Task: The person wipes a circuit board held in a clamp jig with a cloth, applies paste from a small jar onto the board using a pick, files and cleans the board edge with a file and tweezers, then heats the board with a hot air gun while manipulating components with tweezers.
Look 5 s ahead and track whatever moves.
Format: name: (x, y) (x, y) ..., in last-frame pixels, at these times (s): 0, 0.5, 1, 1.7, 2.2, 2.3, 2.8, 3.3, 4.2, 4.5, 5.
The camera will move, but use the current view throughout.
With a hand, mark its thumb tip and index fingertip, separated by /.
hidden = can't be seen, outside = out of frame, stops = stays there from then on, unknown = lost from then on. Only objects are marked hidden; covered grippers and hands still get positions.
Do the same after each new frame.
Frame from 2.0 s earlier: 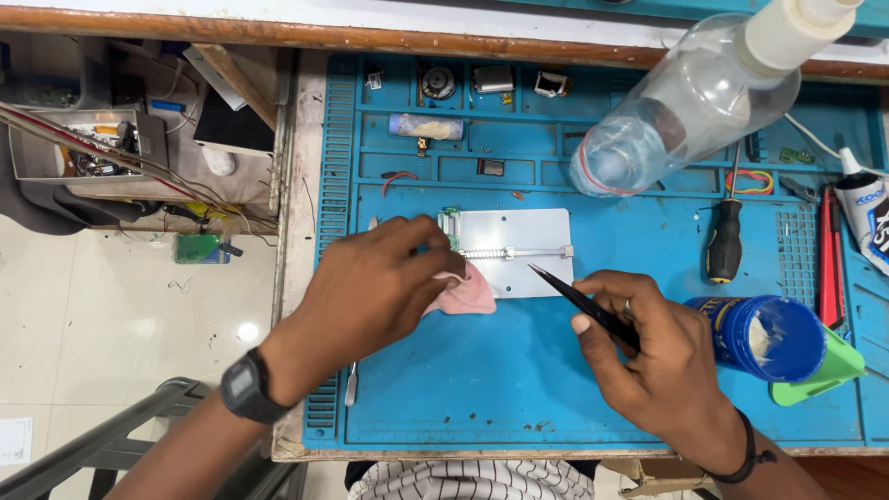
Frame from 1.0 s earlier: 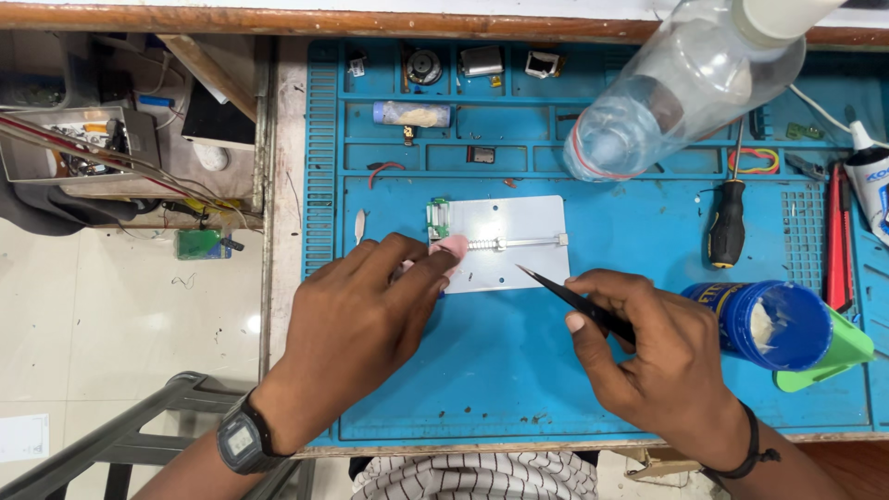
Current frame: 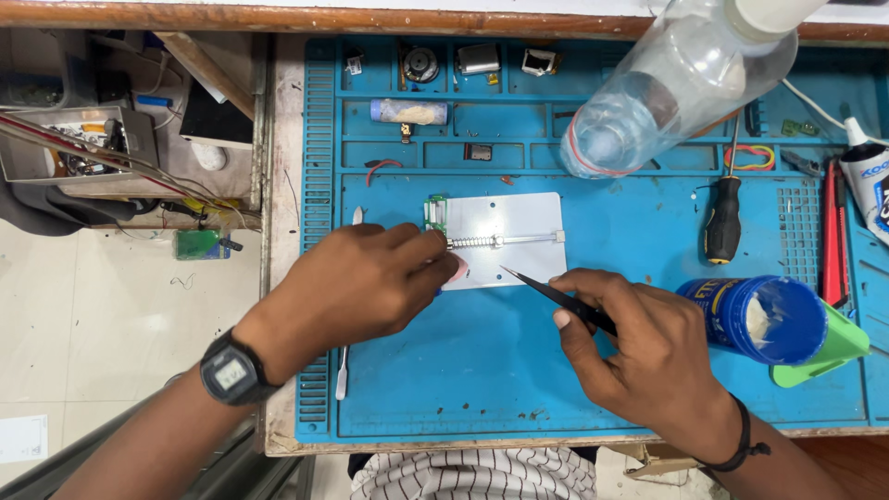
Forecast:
pink cloth: (456, 269) (412, 265) (444, 255) (464, 280) (379, 277) (389, 256) (451, 277) (448, 273) (432, 352) (440, 358) (441, 358)
black tweezers: (563, 299) (555, 308) (559, 305) (561, 304) (562, 308) (565, 302) (554, 293) (551, 299) (558, 325) stops
left hand: (437, 277)/(439, 268) (413, 274)/(420, 253) (420, 280)/(436, 253) (450, 301)/(470, 278) (426, 308)/(424, 285) (439, 298)/(454, 259) (449, 288)/(461, 270) (452, 298)/(455, 276) (443, 294)/(479, 288) (460, 304)/(491, 297) (466, 314)/(490, 309)
right hand: (558, 311)/(566, 282) (556, 319)/(558, 292) (557, 316)/(561, 287) (561, 314)/(561, 285) (557, 316)/(556, 285) (559, 311)/(562, 280) (560, 309)/(558, 275) (554, 316)/(549, 284) (557, 335)/(560, 306) stops

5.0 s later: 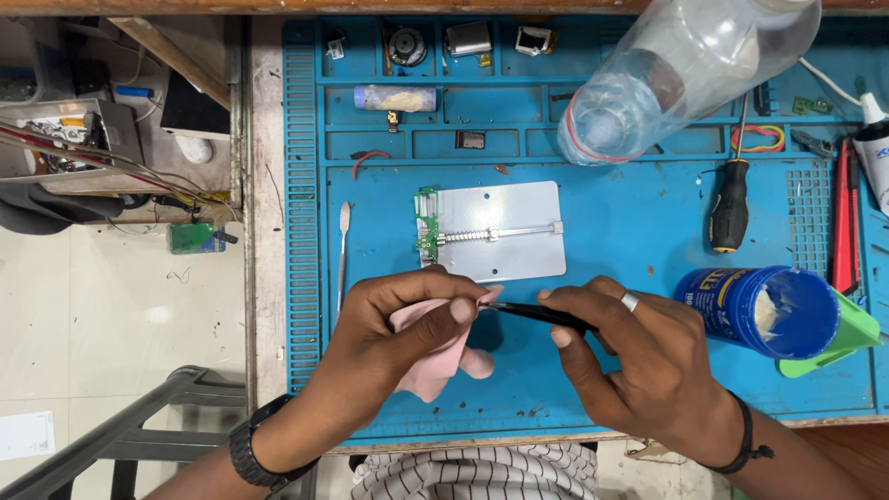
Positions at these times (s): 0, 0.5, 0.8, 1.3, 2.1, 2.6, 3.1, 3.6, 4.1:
pink cloth: (438, 354) (439, 347) (441, 348) (443, 342) (427, 326) (456, 304) (433, 289) (424, 329) (435, 368)
left hand: (463, 309)/(488, 303) (455, 304)/(471, 305) (459, 304)/(476, 298) (465, 303)/(479, 302) (436, 291)/(451, 281) (481, 321)/(490, 296) (446, 304)/(443, 278) (446, 312)/(452, 291) (460, 309)/(488, 321)
right hand: (556, 326)/(556, 293) (551, 334)/(548, 301) (553, 339)/(541, 307) (554, 338)/(542, 307) (558, 332)/(545, 303) (560, 337)/(541, 310) (554, 340)/(537, 311) (557, 339)/(550, 302) (548, 341)/(549, 305)

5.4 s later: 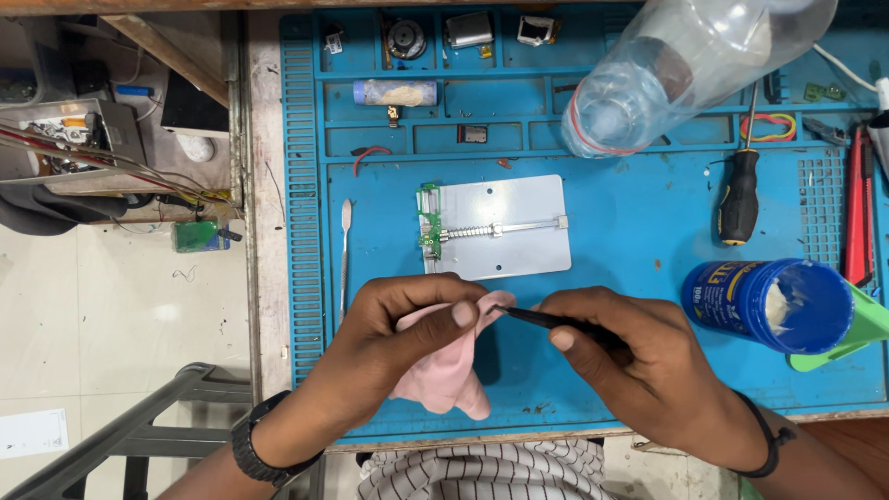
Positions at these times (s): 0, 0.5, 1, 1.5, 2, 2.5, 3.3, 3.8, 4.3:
pink cloth: (444, 364) (445, 359) (444, 355) (443, 356) (438, 355) (438, 360) (437, 359) (432, 357) (358, 306)
black tweezers: (558, 322) (556, 321) (547, 319) (542, 317) (539, 318) (538, 317) (562, 331) (556, 329) (522, 280)
left hand: (467, 311)/(493, 306) (474, 321)/(487, 310) (469, 311)/(485, 295) (473, 326)/(484, 305) (458, 306)/(478, 294) (458, 307)/(485, 305) (463, 317)/(485, 314) (453, 316)/(475, 309) (310, 259)/(342, 260)
right hand: (559, 336)/(547, 310) (552, 337)/(554, 302) (552, 327)/(546, 297) (560, 331)/(540, 298) (544, 331)/(541, 299) (547, 332)/(541, 299) (562, 348)/(542, 310) (569, 347)/(538, 324) (553, 305)/(527, 270)

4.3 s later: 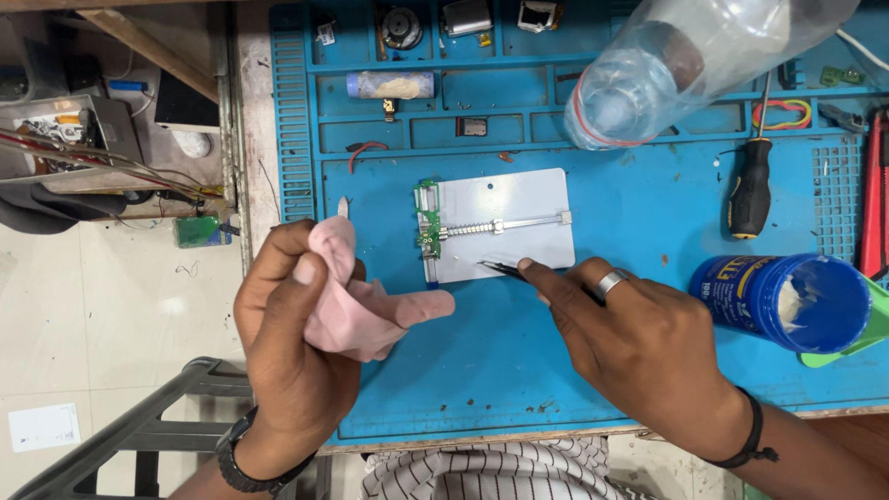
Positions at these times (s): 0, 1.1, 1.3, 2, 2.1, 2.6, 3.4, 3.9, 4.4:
pink cloth: (358, 303) (501, 394) (571, 320) (799, 146) stops
black tweezers: (525, 275) (669, 288) (731, 287) outside (839, 408) outside (834, 315) (871, 327) outside
blue plastic jar: (781, 301) (781, 301) (781, 301) (781, 301) (781, 301) (781, 301) (771, 296) (822, 271) (822, 271)
left hand: (308, 257)/(341, 258) (516, 372)/(508, 367) (612, 279)/(608, 286) (800, 292)/(783, 241) (663, 361)/(656, 306) (422, 377)/(418, 345) (453, 311)/(454, 287) (466, 245)/(453, 235) outside
right hand: (556, 300)/(529, 265) (657, 303)/(698, 263) (732, 322)/(799, 302) (870, 478)/outside (769, 492)/(850, 415) outside/(838, 453) (696, 314)/(814, 269) (747, 293)/outside (867, 405)/outside

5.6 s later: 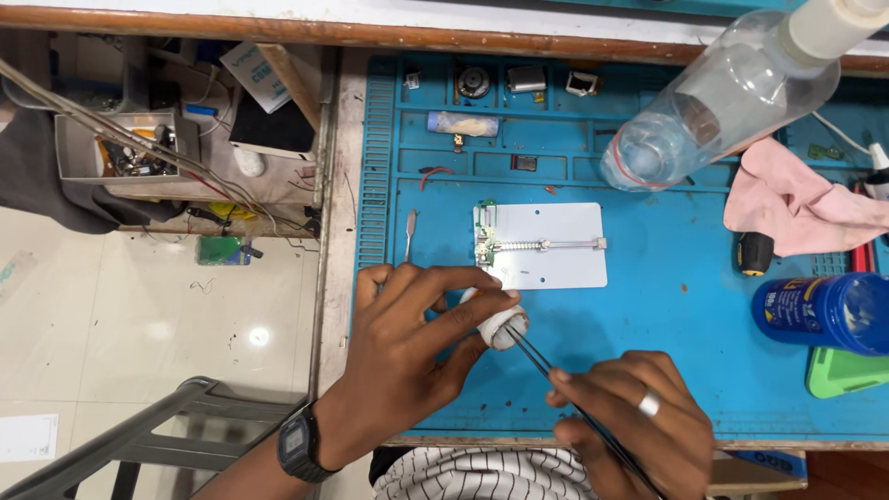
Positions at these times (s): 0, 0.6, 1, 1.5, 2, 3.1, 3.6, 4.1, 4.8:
black tweezers: (576, 406) (573, 399) (575, 388) (607, 402) (571, 402) (625, 365) (605, 283) (600, 285) (595, 294)
small white paste jar: (495, 318) (494, 322) (494, 325) (491, 321) (491, 324) (428, 263) (454, 295) (460, 304) (462, 312)
left hand: (479, 339)/(512, 302) (473, 347)/(505, 302) (473, 348)/(506, 303) (476, 349)/(504, 296) (468, 348)/(502, 306) (434, 290)/(428, 234) (465, 324)/(458, 265) (462, 340)/(465, 275) (460, 349)/(465, 285)
right hand: (552, 419)/(563, 375) (532, 393)/(541, 352) (546, 394)/(545, 352) (608, 409)/(589, 367) (532, 395)/(537, 359) (648, 368)/(613, 342) (622, 269)/(585, 274) (606, 270)/(571, 279) (598, 282)/(567, 284)

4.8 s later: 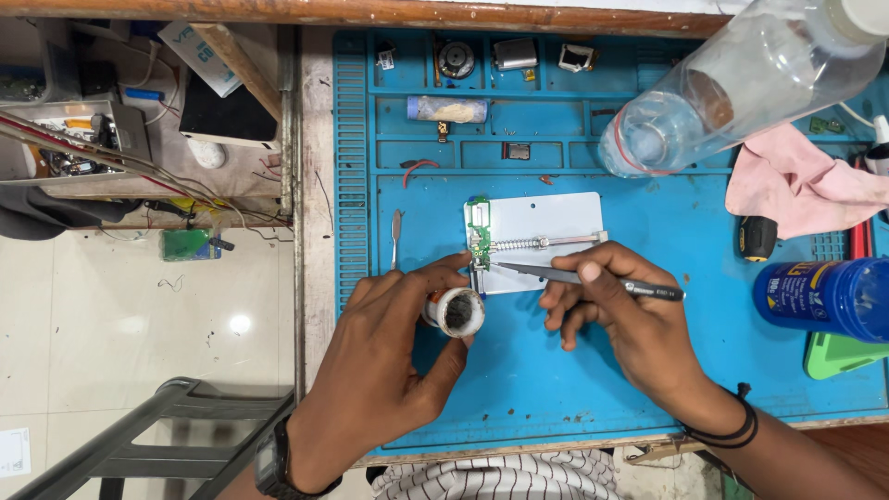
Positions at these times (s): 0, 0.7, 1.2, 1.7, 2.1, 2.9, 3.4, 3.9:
black tweezers: (589, 279) (584, 307) (588, 305) (586, 313) (566, 331) (555, 335) (579, 318) (572, 322)
small white paste jar: (454, 311) (454, 312) (458, 315) (458, 316) (458, 318) (450, 310) (394, 139) (386, 142)
left hand: (454, 349)/(457, 282) (453, 348)/(458, 283) (455, 352)/(459, 287) (456, 353)/(460, 287) (454, 357)/(459, 294) (451, 344)/(448, 280) (400, 173)/(390, 110) (361, 293)/(406, 274)
right hand: (592, 268)/(559, 270) (577, 315)/(560, 291) (581, 313)/(563, 296) (571, 322)/(555, 304) (554, 338)/(539, 321) (559, 347)/(529, 330) (563, 328)/(555, 311) (558, 333)/(548, 316)

